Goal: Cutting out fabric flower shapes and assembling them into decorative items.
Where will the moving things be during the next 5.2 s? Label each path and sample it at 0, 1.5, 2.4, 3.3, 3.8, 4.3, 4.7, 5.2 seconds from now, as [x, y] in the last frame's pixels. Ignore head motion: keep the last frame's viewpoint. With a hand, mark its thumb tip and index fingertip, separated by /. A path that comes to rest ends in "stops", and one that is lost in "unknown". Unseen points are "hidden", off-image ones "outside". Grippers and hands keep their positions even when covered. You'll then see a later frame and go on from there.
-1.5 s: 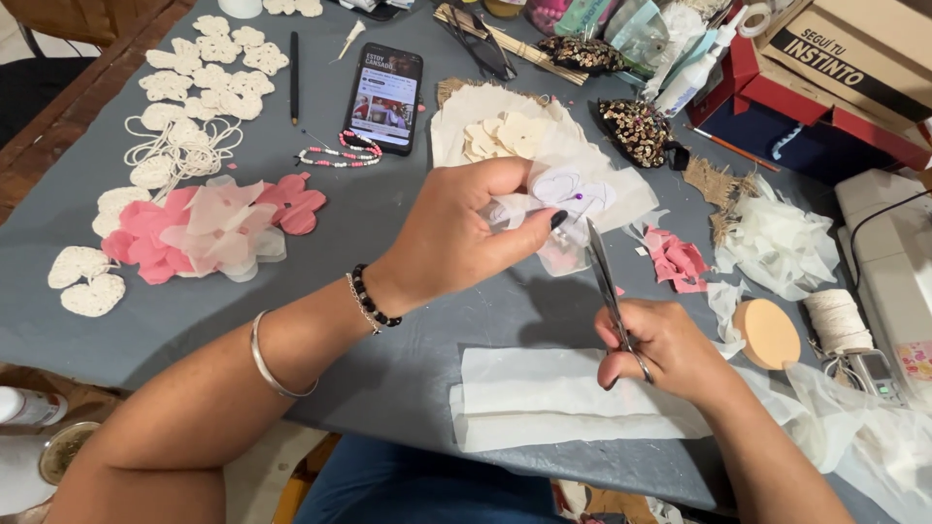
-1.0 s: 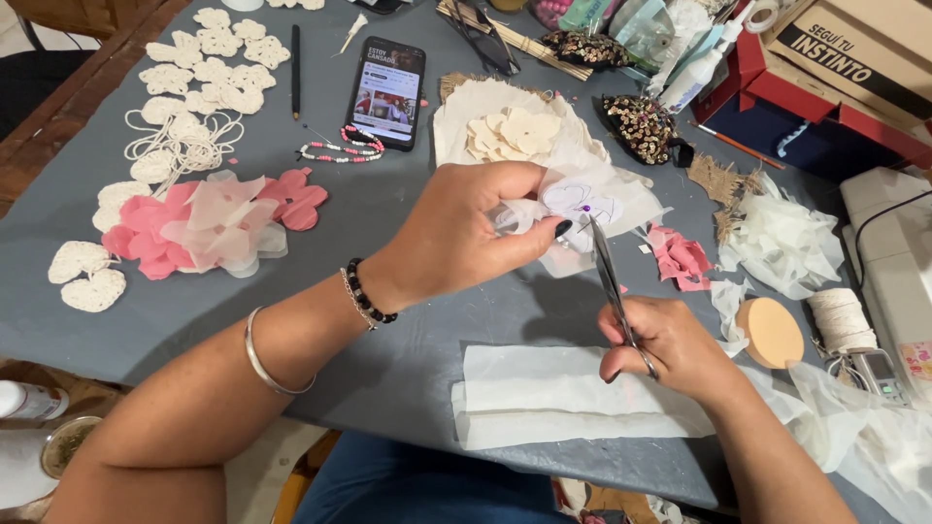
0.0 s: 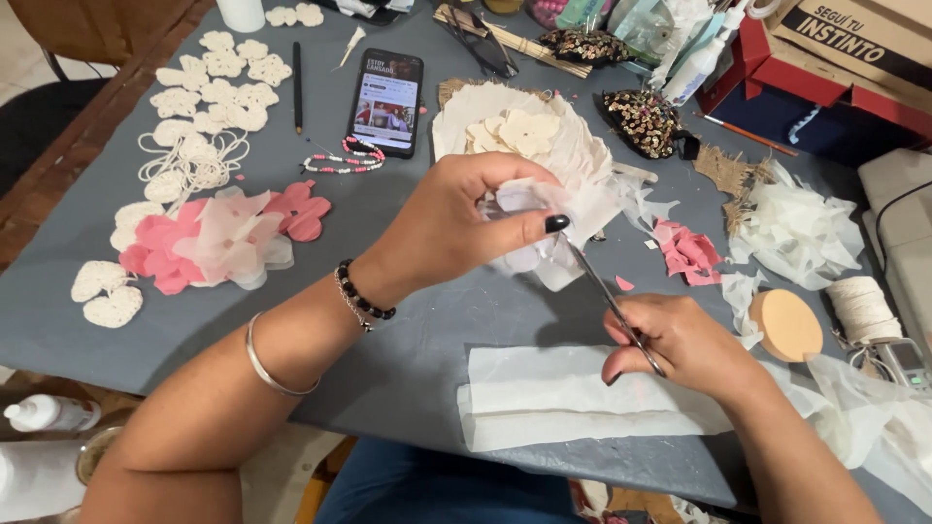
large metal scissors: [606, 295] [623, 267] [621, 284] [625, 294] [623, 294] [648, 277] [705, 240] [701, 259]
white flower template pinned to sheer fabric: [543, 229] [593, 268] [576, 264] [558, 271] [537, 263] [547, 273] [584, 304] [588, 275]
left hand: [554, 215]/[562, 192] [607, 235]/[602, 220] [595, 225]/[595, 214] [582, 249]/[592, 237] [564, 248]/[576, 235] [571, 270]/[586, 232] [606, 318]/[630, 269] [583, 280]/[587, 254]
right hand: [602, 378]/[628, 349] [587, 372]/[586, 340] [592, 360]/[613, 334] [601, 370]/[619, 338] [601, 368]/[625, 339] [648, 379]/[604, 312] [621, 305]/[622, 285] [610, 303]/[619, 278]

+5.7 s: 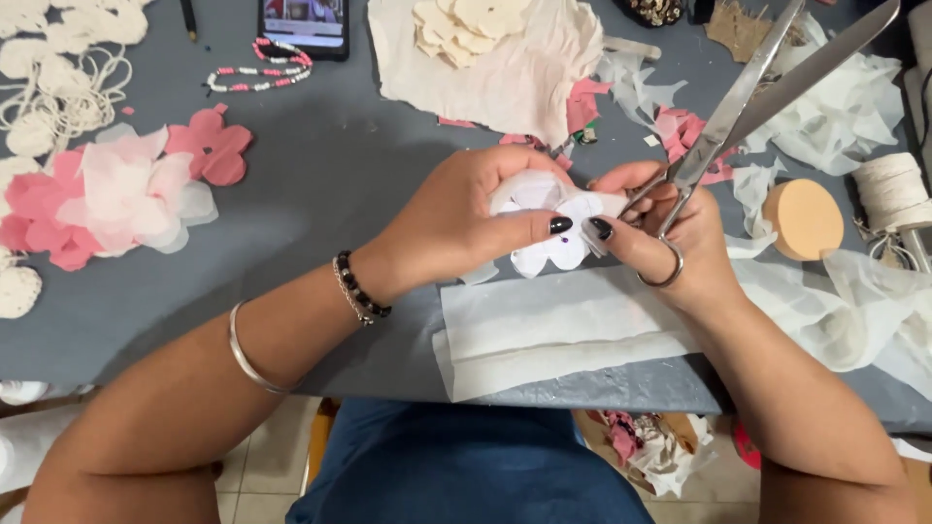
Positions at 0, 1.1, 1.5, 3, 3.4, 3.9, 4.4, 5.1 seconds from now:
large metal scissors: [699, 157] [647, 350] [635, 351] [631, 358] [626, 345] [629, 331] [633, 320] [648, 328]
white flower template pinned to sheer fabric: [546, 226] [596, 303] [586, 323] [601, 336] [602, 326] [599, 317] [594, 311] [598, 325]
left hand: [554, 226]/[572, 195] [593, 303]/[598, 257] [585, 323]/[590, 273] [599, 333]/[609, 305] [591, 324]/[599, 300] [584, 320]/[596, 288] [593, 308]/[595, 268] [605, 319]/[620, 284]
right hand: [597, 222]/[600, 193] [655, 488]/[618, 379] [632, 482]/[601, 372] [641, 481]/[574, 387] [620, 462]/[572, 386] [606, 444]/[580, 390] [594, 429]/[595, 387] [609, 444]/[604, 378]

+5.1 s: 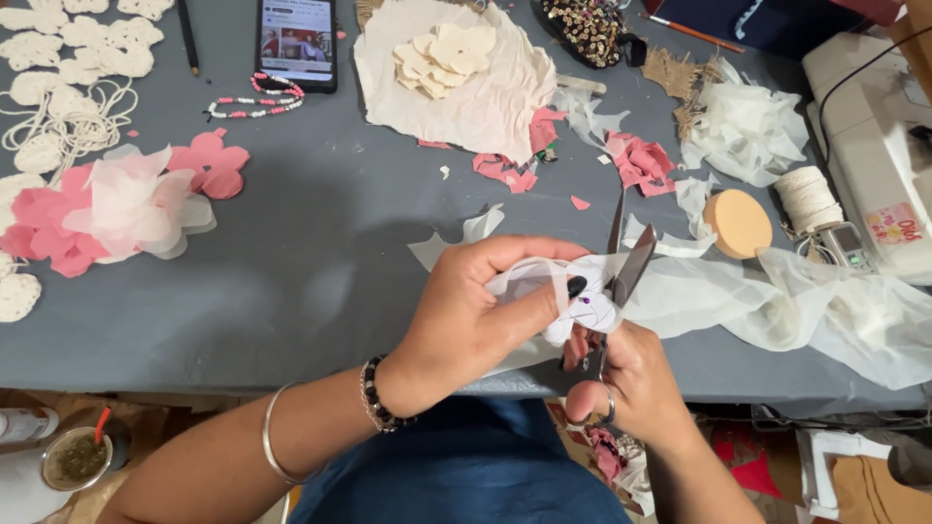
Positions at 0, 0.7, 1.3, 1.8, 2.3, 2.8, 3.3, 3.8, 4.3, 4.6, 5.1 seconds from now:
large metal scissors: [610, 309] [605, 311] [601, 307] [593, 270] [589, 136] [635, 130] [649, 137] [675, 129] [643, 154] [638, 159] [617, 285]
white flower template pinned to sheer fabric: [565, 294] [550, 291] [533, 279] [510, 235] [518, 214] [524, 208] [509, 198] [512, 199] [520, 211] [513, 197] [541, 200]
left hand: [570, 286]/[580, 259] [550, 283]/[576, 258] [531, 272]/[561, 263] [510, 231]/[542, 218] [521, 222]/[536, 152] [525, 194]/[519, 150] [513, 186]/[514, 189] [503, 191]/[515, 192] [523, 217]/[523, 184] [511, 188]/[517, 179] [548, 178]/[547, 191]
right hand: [584, 409]/[578, 363] [577, 395]/[595, 366] [576, 381]/[605, 357] [570, 339]/[610, 322] [553, 218]/[548, 173] [555, 197]/[565, 177] [562, 187]/[576, 171] [577, 179]/[593, 166] [553, 211]/[568, 186] [549, 211]/[566, 187] [614, 377]/[635, 298]

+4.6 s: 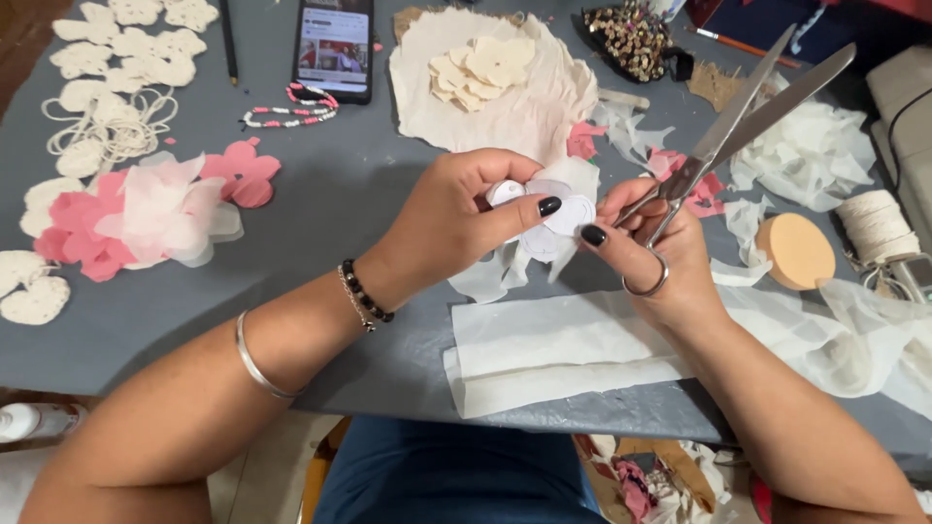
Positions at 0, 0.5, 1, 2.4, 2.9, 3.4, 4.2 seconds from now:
large metal scissors: [686, 176] [658, 313] [666, 351] [658, 345] [658, 362] [658, 353] [646, 334]
white flower template pinned to sheer fabric: [548, 214] [583, 217] [644, 308] [633, 312] [648, 329] [649, 317] [654, 307]
left hand: [546, 204]/[552, 195] [592, 192]/[589, 208] [609, 235]/[625, 260] [573, 251]/[596, 248] [585, 269]/[611, 260] [618, 264]/[605, 272] [588, 248]/[590, 246]
right hand: [585, 230]/[604, 205] [654, 416]/[678, 328] [669, 468]/[689, 373] [673, 450]/[709, 386] [677, 476]/[694, 394] [676, 460]/[691, 392] [651, 441]/[672, 387]

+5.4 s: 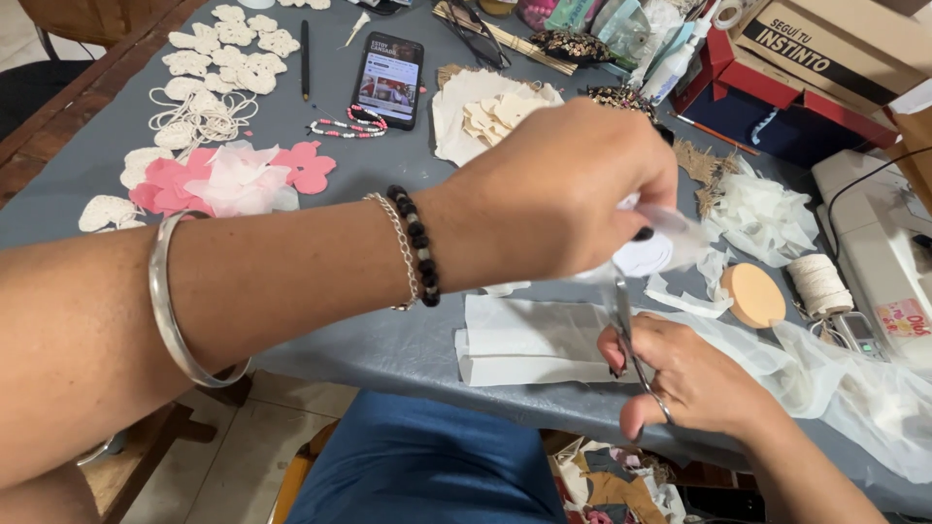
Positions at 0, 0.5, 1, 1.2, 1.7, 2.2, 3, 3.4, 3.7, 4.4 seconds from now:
large metal scissors: [626, 329] [739, 219] [695, 202] [672, 212] [632, 249] [580, 260] [585, 255] [587, 257] [589, 248] [590, 250]
white flower template pinned to sheer fabric: [641, 245] [624, 193] [580, 212] [572, 200] [543, 154] [532, 109] [554, 132] [576, 152] [584, 170] [586, 188]
left hand: [620, 214]/[635, 239] [620, 171]/[643, 164] [573, 222]/[578, 179] [561, 217]/[566, 184] [543, 161]/[543, 124] [529, 133]/[524, 74] [547, 156]/[551, 94] [565, 172]/[578, 115] [567, 189]/[578, 117] [568, 204]/[574, 155]
right hand: [633, 422]/[623, 369] [644, 264]/[647, 210] [597, 231]/[621, 202] [585, 246]/[614, 215] [635, 338]/[590, 288] [589, 346]/[575, 321] [584, 336]/[573, 312] [583, 321]/[569, 301] [580, 312]/[570, 296] [589, 316]/[569, 295]

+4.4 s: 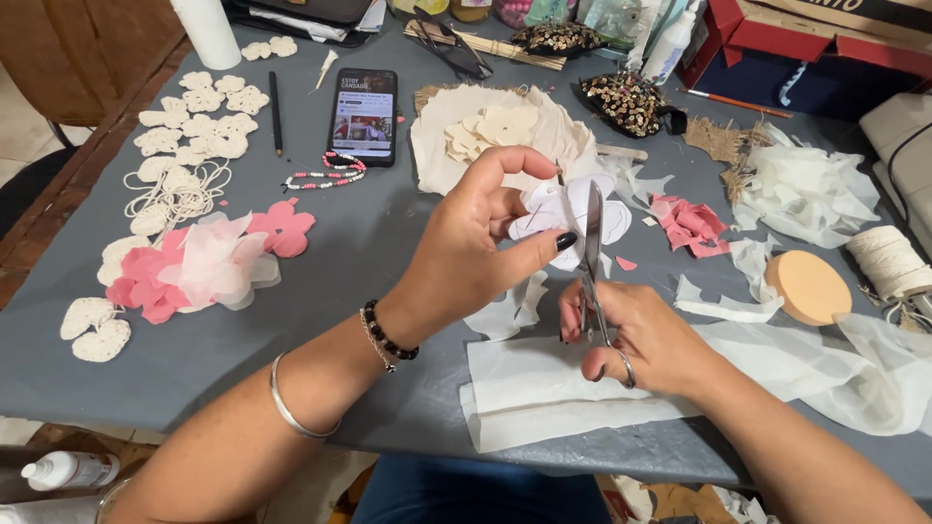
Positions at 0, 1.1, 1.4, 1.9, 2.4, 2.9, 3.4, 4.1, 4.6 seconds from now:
large metal scissors: [590, 281] [589, 285] [589, 286] [588, 285] [587, 282] [637, 239] [708, 221] [723, 220] [742, 217]
white flower template pinned to sheer fabric: [569, 218] [566, 223] [569, 224] [566, 226] [563, 226] [535, 182] [565, 240] [578, 266] [561, 274]
left hand: [551, 238]/[549, 182] [557, 243]/[538, 191] [555, 247]/[534, 197] [548, 247]/[529, 204] [543, 246]/[528, 201] [536, 211]/[533, 169] [562, 264]/[559, 222] [580, 290]/[583, 260] [570, 270]/[580, 261]
right hand: [594, 366]/[576, 330] [591, 372]/[579, 330] [581, 370]/[579, 330] [576, 364]/[584, 329] [565, 351]/[595, 326] [614, 298]/[585, 299] [610, 274]/[634, 250] [617, 274]/[627, 237] [634, 254]/[652, 232]

